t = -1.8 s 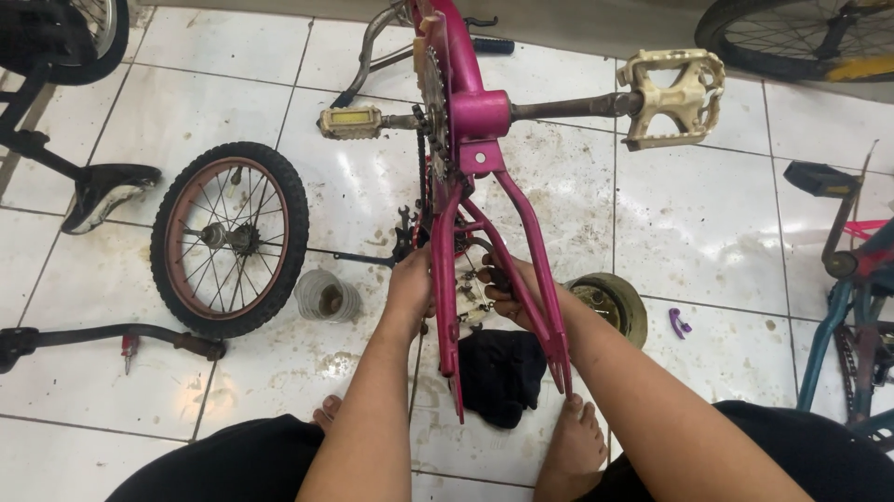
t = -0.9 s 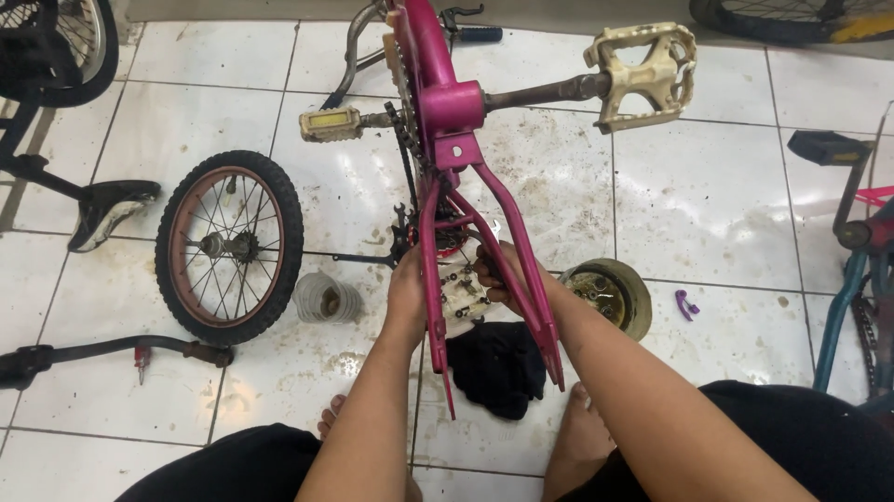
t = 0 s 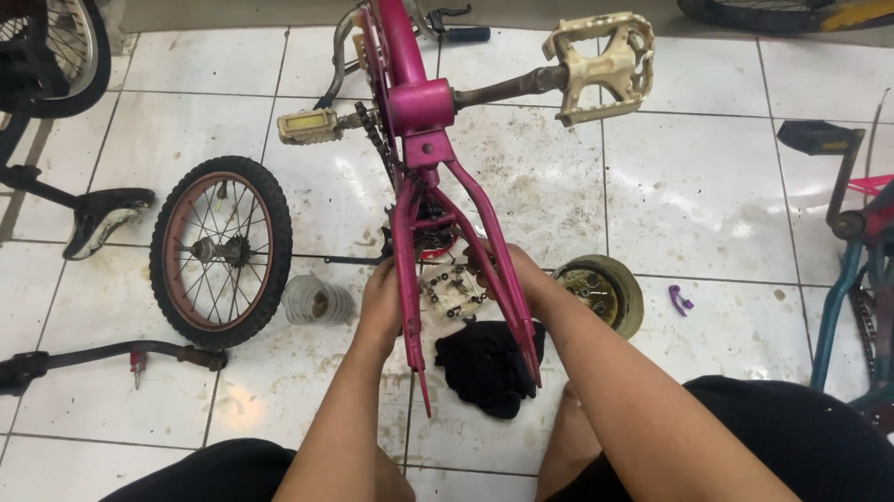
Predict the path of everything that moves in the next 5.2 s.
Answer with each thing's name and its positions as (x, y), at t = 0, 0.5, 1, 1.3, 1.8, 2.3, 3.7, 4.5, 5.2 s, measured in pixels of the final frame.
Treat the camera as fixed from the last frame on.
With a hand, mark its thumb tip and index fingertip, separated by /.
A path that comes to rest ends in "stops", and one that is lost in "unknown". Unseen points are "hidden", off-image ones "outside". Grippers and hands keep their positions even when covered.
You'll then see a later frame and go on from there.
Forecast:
dark metal brake caliper: hidden hidden (483, 248) (497, 271) outside hidden (444, 233) stops
left hand: (403, 255)/(405, 260) (405, 268)/(429, 289) (410, 272)/(432, 277) (408, 276)/(428, 279) (407, 283)/(426, 277) (402, 275)/(422, 277) (402, 261)/(414, 275) (405, 268)/(417, 282) (419, 244)/(436, 260)
right hand: (479, 245)/(469, 259) (474, 247)/(466, 264) (491, 260)/(479, 268) (490, 268)/(485, 268) (487, 271)/(486, 269) (484, 281)/(477, 269) (464, 272)/(472, 268) (463, 282)/(470, 264) (484, 228)/(471, 253)

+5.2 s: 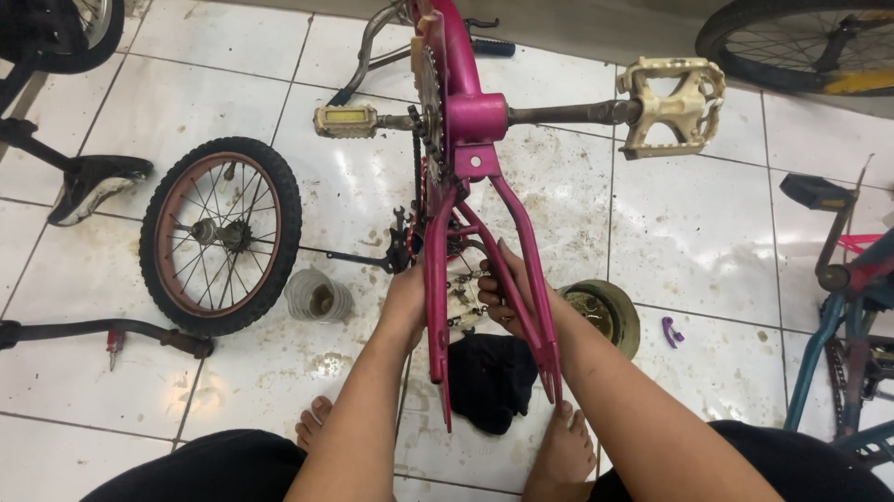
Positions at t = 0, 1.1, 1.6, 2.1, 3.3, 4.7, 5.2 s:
left hand: (439, 251)/(451, 269) (432, 246)/(444, 269) (427, 260)/(448, 276) (431, 263)/(444, 277) (423, 251)/(429, 259) (418, 250)/(430, 256) (422, 250)/(437, 257)
right hand: (502, 242)/(486, 266) (493, 250)/(489, 266) (497, 244)/(493, 264) (498, 248)/(494, 268) (510, 275)/(498, 277) (501, 294)/(493, 266) (498, 304)/(497, 271)

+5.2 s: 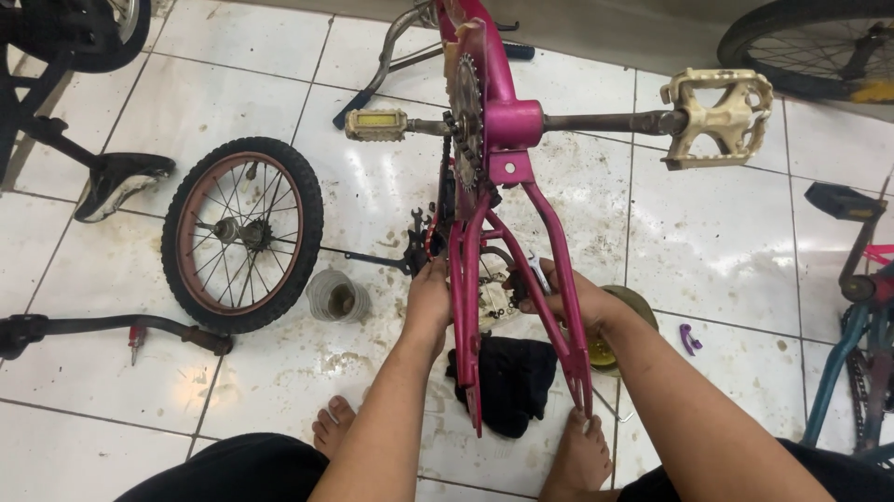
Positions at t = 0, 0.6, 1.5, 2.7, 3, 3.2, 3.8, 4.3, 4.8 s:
right hand: (516, 311)/(513, 276) (512, 312)/(509, 274) (506, 309)/(521, 282) (491, 296)/(511, 281) (491, 289)/(510, 280) (489, 292)/(509, 280) (493, 298)/(497, 274) (497, 301)/(506, 280) (503, 289)/(505, 268)

